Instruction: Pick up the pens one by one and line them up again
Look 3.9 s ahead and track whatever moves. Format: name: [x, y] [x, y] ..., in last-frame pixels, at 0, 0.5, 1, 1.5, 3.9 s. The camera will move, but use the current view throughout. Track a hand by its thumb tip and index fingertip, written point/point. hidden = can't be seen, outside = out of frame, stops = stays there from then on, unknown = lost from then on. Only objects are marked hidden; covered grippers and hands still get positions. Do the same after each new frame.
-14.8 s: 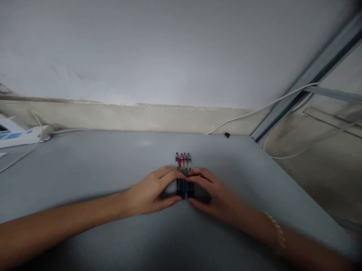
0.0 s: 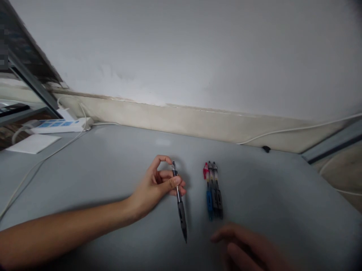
black gel pen: [179, 201] [180, 201] [178, 199] [180, 202] [206, 188]
blue pen with red top: [208, 190] [208, 190] [208, 190] [208, 190] [206, 239]
left hand: [184, 176]/[171, 166] [183, 176]/[172, 166] [182, 173]/[168, 167] [184, 175]/[172, 169] [189, 233]/[185, 231]

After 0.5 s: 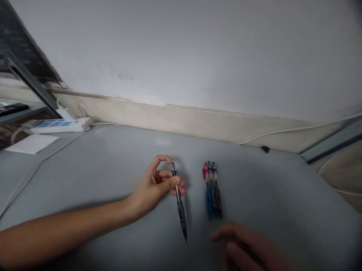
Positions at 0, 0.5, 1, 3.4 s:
black gel pen: [179, 201] [178, 199] [180, 202] [205, 188]
blue pen with red top: [208, 190] [208, 190] [208, 190] [206, 239]
left hand: [183, 177]/[171, 166] [181, 174]/[167, 167] [183, 175]/[171, 169] [189, 233]/[185, 231]

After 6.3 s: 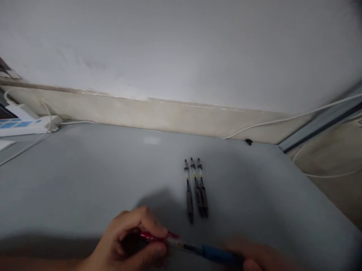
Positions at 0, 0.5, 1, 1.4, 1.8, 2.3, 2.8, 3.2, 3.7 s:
blue pen with red top: [189, 247] [192, 249] [188, 217] [184, 213] [179, 224] [172, 215] [171, 196] [183, 196] [185, 193]
left hand: [159, 242]/[159, 241] [167, 242]/[170, 249] [189, 197]/[185, 197] [175, 153]/[173, 196] [178, 165]/[165, 196] [173, 160]/[159, 188] [172, 154]/[181, 173] [183, 166]/[185, 170] [182, 195]/[181, 174]

